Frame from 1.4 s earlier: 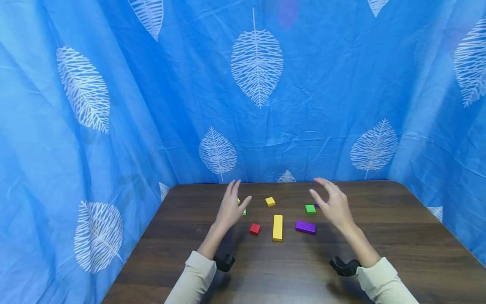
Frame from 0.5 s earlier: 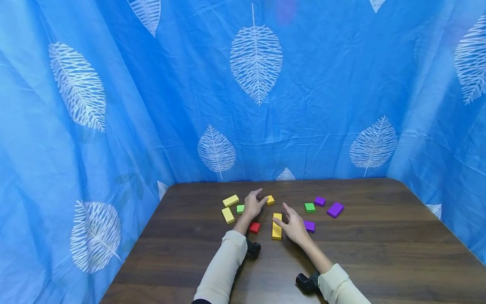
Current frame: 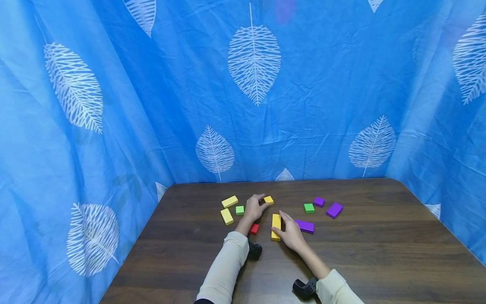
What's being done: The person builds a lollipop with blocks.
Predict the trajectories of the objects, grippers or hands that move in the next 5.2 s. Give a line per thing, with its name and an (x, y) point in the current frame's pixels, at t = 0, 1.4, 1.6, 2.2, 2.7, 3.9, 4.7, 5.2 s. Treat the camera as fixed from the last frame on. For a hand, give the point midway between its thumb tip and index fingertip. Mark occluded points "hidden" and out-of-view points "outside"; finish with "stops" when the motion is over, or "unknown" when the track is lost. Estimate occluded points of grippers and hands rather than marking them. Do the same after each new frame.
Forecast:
long yellow block: (276, 227) (281, 242) stops
small yellow square block: (269, 200) (274, 219) (273, 219) (275, 221) stops
left hand: (269, 200) (275, 219) (275, 219) (276, 222) stops
right hand: (278, 220) (282, 236) (282, 237) (283, 247) (282, 246) (280, 245) (280, 243) (281, 236)

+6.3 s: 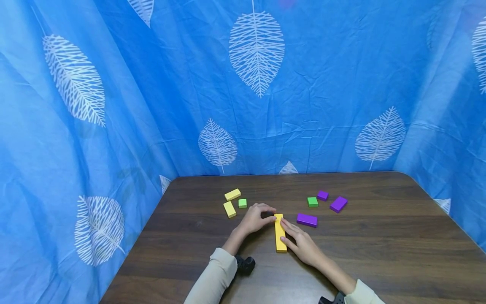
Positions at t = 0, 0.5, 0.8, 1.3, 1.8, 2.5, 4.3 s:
pale yellow rectangular block: (229, 209) (229, 209) (230, 209) (236, 205) (265, 204) (265, 207) (275, 209)
left hand: (278, 214) (235, 199) (229, 208) (239, 205) (266, 205) (268, 208) (273, 210)

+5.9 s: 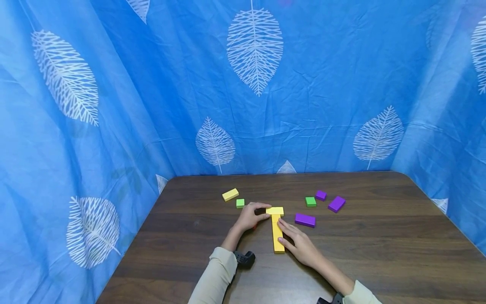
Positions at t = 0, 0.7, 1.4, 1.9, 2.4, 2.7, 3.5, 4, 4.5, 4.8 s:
red square block: (254, 224) (254, 224) (253, 215) (270, 198) (274, 202) (275, 203) stops
left hand: (273, 212) (258, 216) (254, 215) (270, 198) (275, 203) (276, 202) (278, 202) (269, 198) (242, 198) (243, 202)

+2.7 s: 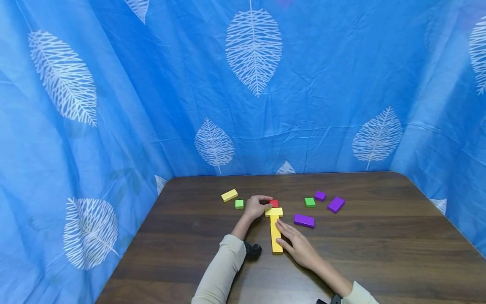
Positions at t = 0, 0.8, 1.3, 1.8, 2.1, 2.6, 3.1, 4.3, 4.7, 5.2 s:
light green square block: (239, 203) (239, 203) (239, 203) (239, 203) (240, 203) (261, 200) (264, 202) (269, 204) stops
left hand: (275, 202) (278, 203) (269, 199) (241, 199) (243, 203) (263, 201) (264, 200) (269, 203) (270, 203) (265, 200)

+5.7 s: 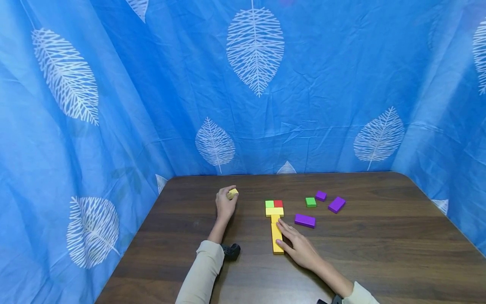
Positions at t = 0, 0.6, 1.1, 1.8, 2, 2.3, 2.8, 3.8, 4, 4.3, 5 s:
pale yellow rectangular block: (232, 193) (232, 195) (248, 201) (250, 201) (253, 200) (259, 200) stops
left hand: (238, 191) (231, 197) (250, 203) (252, 202) (254, 200) (261, 200) stops

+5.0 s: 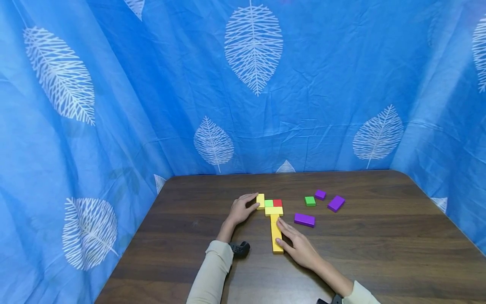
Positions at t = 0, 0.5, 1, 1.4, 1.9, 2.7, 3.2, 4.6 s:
green square block: (310, 201) (310, 201) (310, 201) (310, 201) (308, 201) (304, 200) (286, 187) (269, 196)
right hand: (278, 232) (282, 226) (308, 201) (313, 199) (312, 201) (310, 201) (290, 187) (273, 195)

